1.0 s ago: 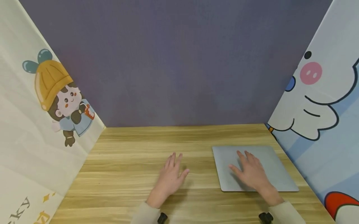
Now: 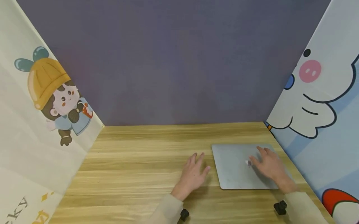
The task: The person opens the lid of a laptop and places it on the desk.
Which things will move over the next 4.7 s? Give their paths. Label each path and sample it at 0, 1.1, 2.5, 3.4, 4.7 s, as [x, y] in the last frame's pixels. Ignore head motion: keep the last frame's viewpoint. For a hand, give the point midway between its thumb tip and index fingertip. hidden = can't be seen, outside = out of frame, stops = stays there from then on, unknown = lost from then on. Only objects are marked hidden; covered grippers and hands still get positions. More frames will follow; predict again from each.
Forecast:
silver laptop: [252, 166] [252, 166] [250, 166] [234, 166] [208, 167]
left hand: [208, 161] [218, 163] [223, 164] [208, 164] [184, 166]
right hand: [257, 153] [271, 157] [272, 162] [258, 167] [234, 169]

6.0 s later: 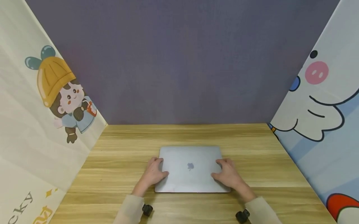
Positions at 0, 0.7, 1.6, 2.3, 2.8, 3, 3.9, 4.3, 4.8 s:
left hand: [167, 167] [165, 171] [170, 174] [168, 176] [168, 180] [168, 181] [163, 178] stops
right hand: [217, 170] [213, 178] [213, 184] [214, 184] [214, 184] [214, 184] [216, 181] [216, 180] [216, 177]

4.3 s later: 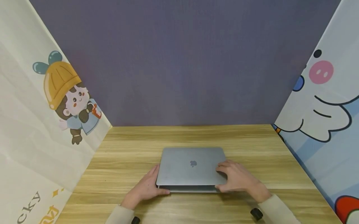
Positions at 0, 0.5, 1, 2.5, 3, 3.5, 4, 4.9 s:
silver laptop: [194, 169] [194, 169] [195, 167] [196, 166] [196, 167] [196, 164] [197, 162] [197, 158]
right hand: [219, 180] [218, 177] [220, 170] [221, 156] [214, 150] [209, 143] [205, 138] [202, 126]

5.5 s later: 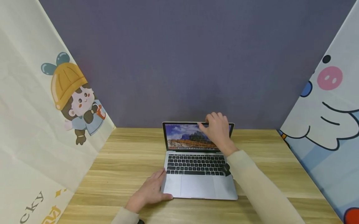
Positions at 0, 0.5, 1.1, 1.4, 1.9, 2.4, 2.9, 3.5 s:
right hand: [204, 123] [204, 119] [203, 116] [203, 115] [203, 115] [203, 118] [207, 118] [221, 133]

